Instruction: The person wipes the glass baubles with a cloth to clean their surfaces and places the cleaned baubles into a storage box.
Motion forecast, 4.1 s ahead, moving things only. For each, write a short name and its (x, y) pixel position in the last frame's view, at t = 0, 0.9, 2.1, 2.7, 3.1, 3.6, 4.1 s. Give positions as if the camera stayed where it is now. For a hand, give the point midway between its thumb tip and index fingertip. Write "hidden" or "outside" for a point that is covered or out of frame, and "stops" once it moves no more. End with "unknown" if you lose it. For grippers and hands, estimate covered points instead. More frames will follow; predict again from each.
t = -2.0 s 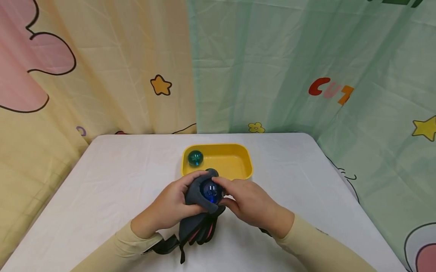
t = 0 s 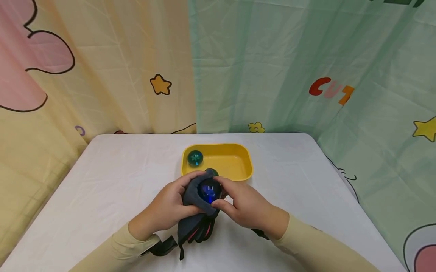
blue glass ball: (210, 190) (211, 185) (227, 154) (221, 155) (220, 157) stops
dark grey cloth: (193, 207) (187, 205) (126, 195) (145, 205) (144, 204) (150, 203) (154, 203)
left hand: (205, 190) (196, 187) (141, 179) (163, 195) (163, 193) (161, 191) (166, 202)
right hand: (209, 191) (209, 187) (224, 158) (220, 157) (218, 161) stops

